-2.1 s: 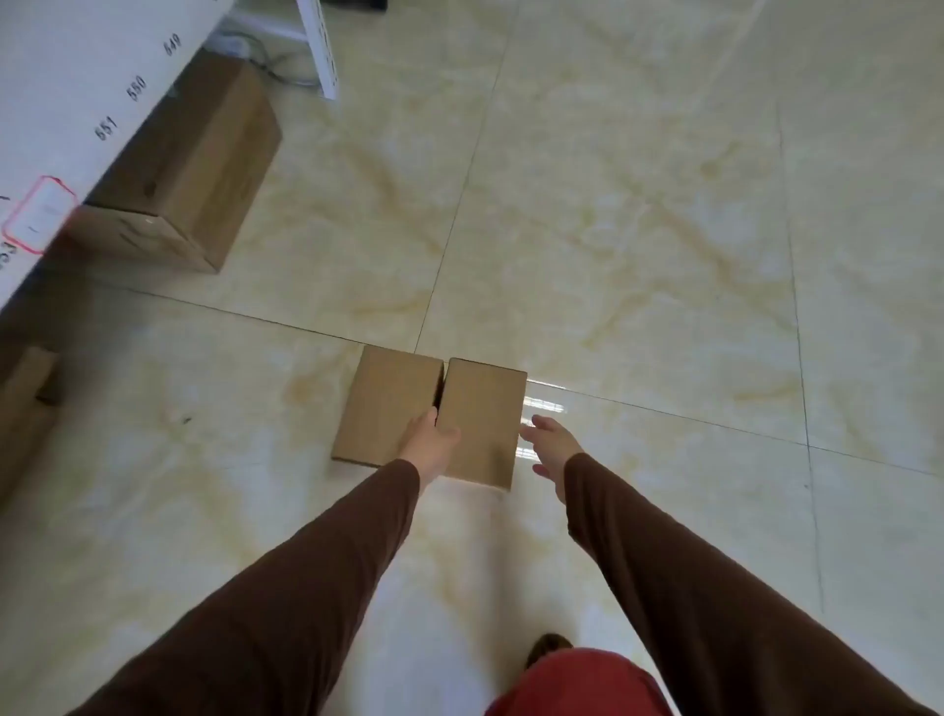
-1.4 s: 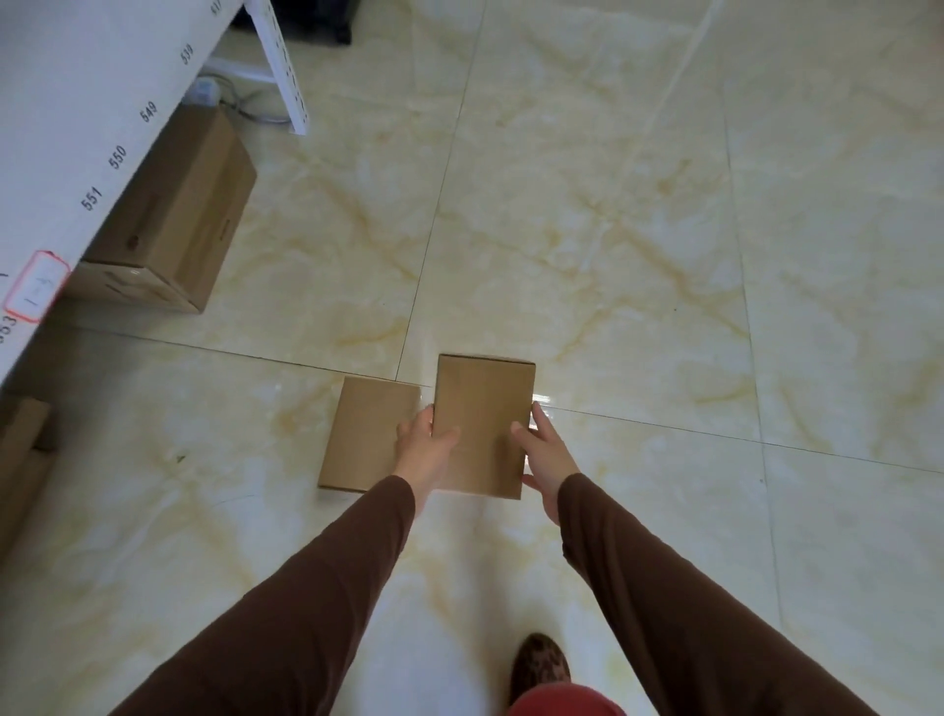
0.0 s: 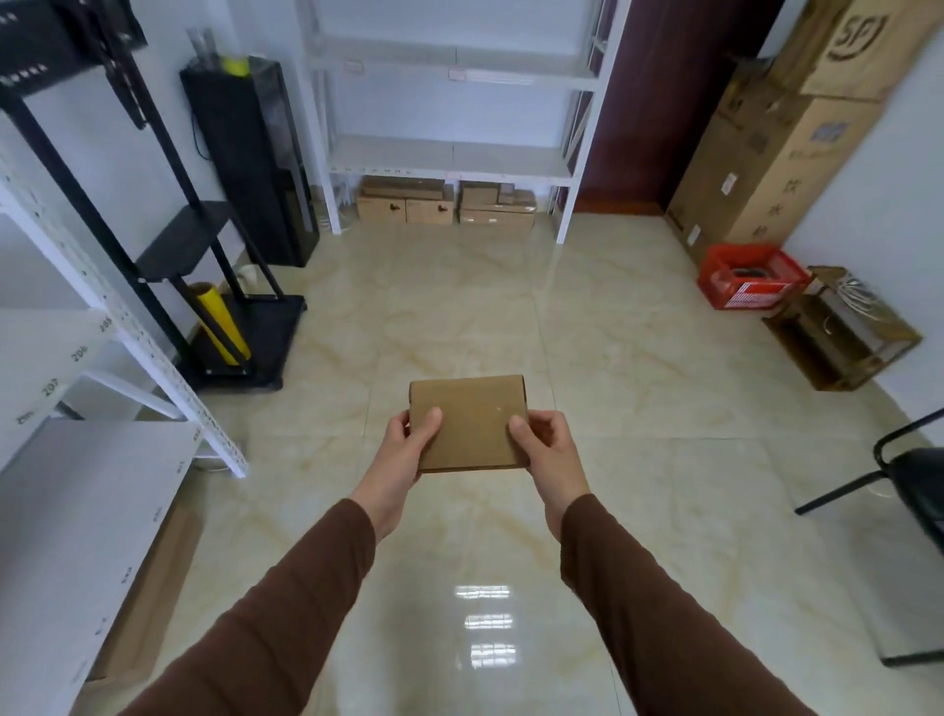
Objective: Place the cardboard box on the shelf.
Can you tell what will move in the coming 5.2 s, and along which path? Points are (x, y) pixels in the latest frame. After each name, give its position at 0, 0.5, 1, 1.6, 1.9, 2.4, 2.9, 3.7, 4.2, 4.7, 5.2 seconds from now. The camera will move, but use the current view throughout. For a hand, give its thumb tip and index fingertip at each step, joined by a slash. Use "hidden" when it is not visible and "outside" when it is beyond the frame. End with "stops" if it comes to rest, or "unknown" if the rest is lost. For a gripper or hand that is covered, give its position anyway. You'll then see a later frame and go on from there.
small brown cardboard box with shipping label: (469, 424) (528, 259) (460, 134) (436, 53) (404, 7) outside outside outside outside outside hidden
left hand: (440, 414)/(433, 412) (515, 256)/(503, 248) (443, 139)/(436, 135) (424, 73)/(417, 63) (394, 26)/(385, 14) outside outside outside outside outside (286, 24)/(279, 23)
right hand: (510, 421)/(516, 416) (565, 235)/(559, 250) (485, 144)/(484, 135) (450, 69)/(458, 58) (420, 28)/(425, 19) outside outside outside outside outside (290, 14)/(284, 17)

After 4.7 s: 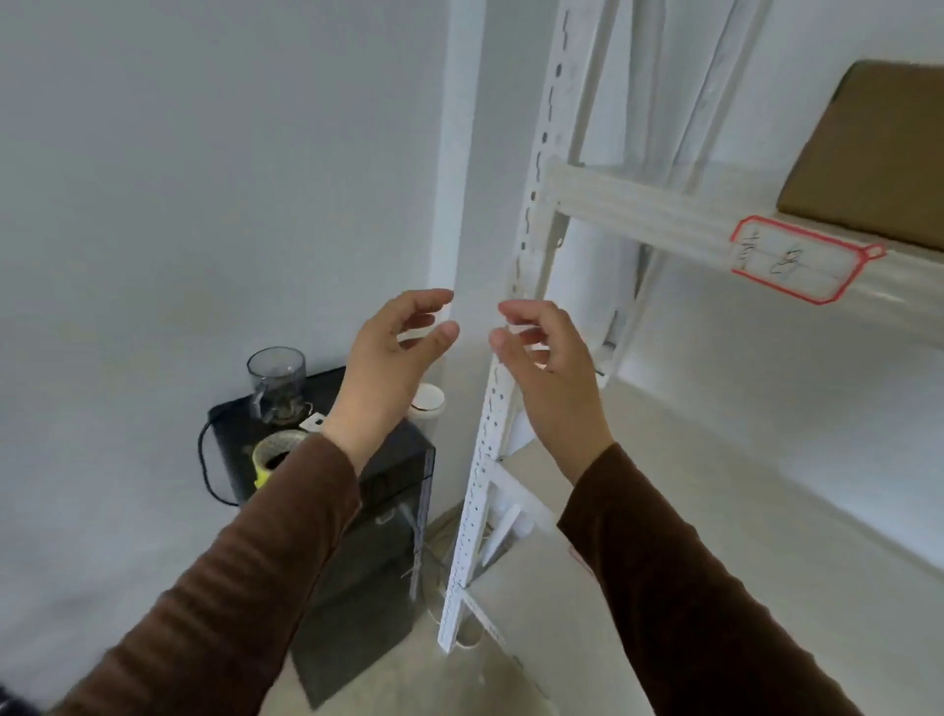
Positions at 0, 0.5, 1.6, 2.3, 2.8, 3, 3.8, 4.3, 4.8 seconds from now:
left hand: (452, 325)/(452, 300) outside unknown
right hand: (497, 331)/(498, 311) (155, 712)/(148, 683) unknown

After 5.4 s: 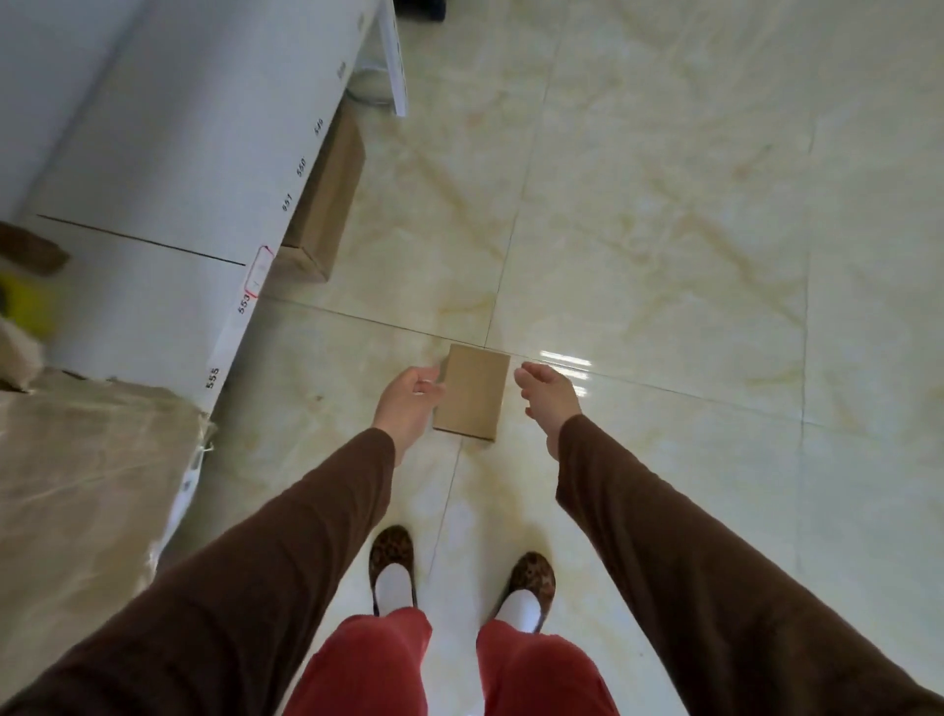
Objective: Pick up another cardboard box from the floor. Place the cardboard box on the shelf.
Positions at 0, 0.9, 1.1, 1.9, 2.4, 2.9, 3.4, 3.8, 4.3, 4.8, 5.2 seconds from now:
small brown cardboard box with shipping label: (472, 391) (483, 374) (493, 347) hidden hidden outside outside outside outside outside outside
left hand: (442, 388)/(439, 377) (458, 380)/(456, 373) (463, 357)/(459, 343) unknown
right hand: (518, 373)/(520, 368) (508, 383)/(511, 376) (519, 358)/(526, 346) unknown

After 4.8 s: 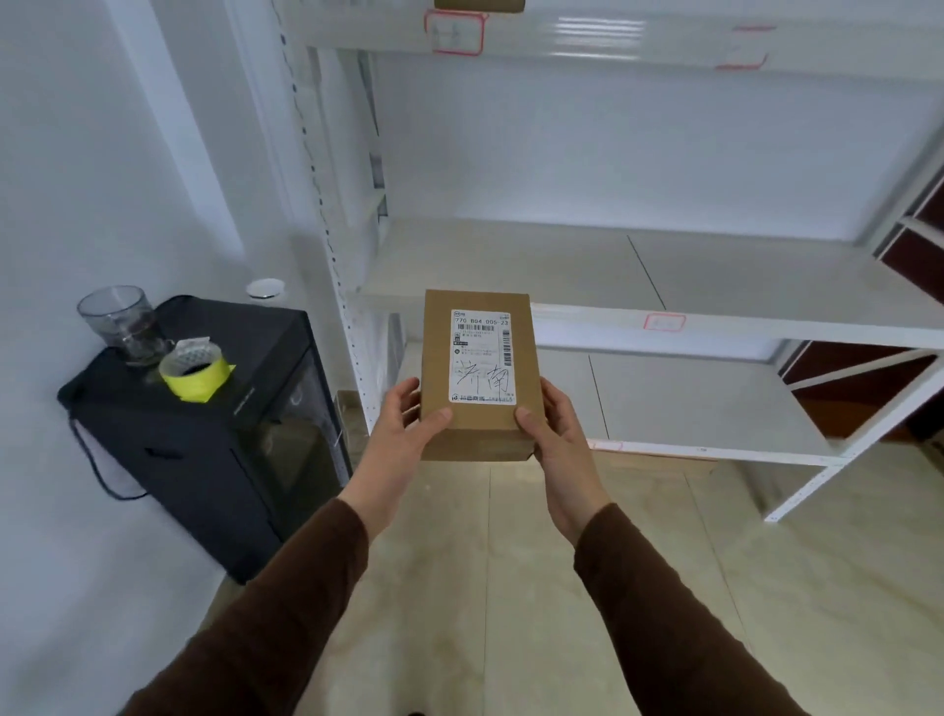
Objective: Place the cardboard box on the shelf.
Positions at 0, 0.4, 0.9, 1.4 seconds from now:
small brown cardboard box with shipping label: (478, 375) (489, 268) (477, 222) (468, 225)
left hand: (447, 403)/(423, 375) (459, 281)/(454, 273) (457, 231)/(452, 226) (448, 231)/(445, 229)
right hand: (520, 408)/(532, 377) (519, 288)/(526, 280) (506, 235)/(500, 227) (494, 238)/(494, 236)

